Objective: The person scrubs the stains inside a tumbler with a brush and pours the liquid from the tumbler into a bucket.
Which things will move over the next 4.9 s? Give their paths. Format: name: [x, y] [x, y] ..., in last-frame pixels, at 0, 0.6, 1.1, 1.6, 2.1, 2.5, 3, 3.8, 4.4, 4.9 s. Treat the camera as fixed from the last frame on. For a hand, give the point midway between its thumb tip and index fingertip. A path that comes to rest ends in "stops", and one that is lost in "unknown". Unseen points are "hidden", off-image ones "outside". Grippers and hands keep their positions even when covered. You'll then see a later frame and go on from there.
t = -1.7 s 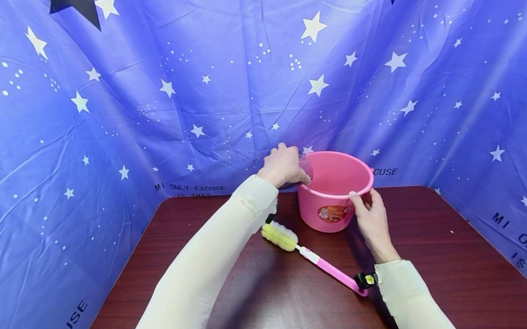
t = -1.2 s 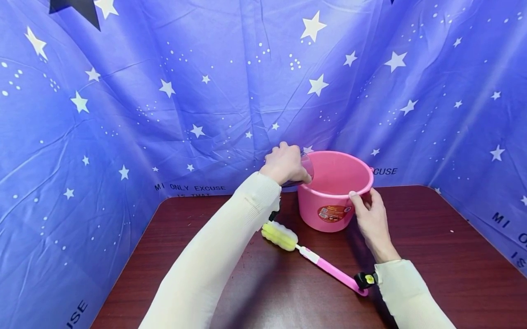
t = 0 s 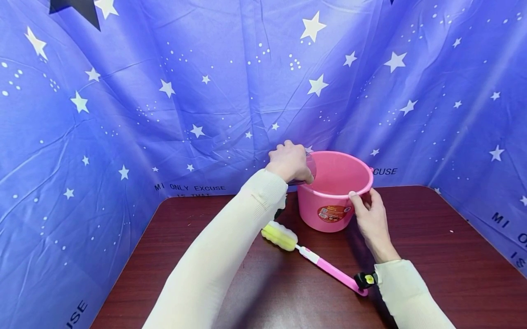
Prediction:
clear glass tumbler: [301, 164] [296, 168] [294, 171] [292, 173] [289, 175] [286, 176] [282, 179] [276, 184] [273, 190] [270, 196]
left hand: [313, 169] [311, 168] [307, 169] [306, 171] [304, 172] [302, 172] [297, 176] [288, 181] [285, 188] [282, 194]

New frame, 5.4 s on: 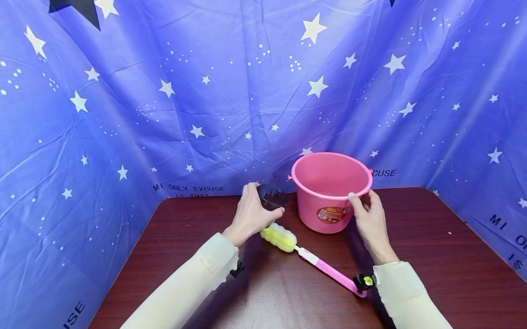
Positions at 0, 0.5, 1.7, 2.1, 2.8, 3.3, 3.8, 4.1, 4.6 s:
clear glass tumbler: [268, 201] [262, 207] [253, 216] [249, 219] [246, 221] [243, 224] [241, 226] stops
left hand: [278, 198] [272, 203] [260, 212] [256, 214] [252, 216] [250, 219] [247, 223] [247, 224] [247, 227]

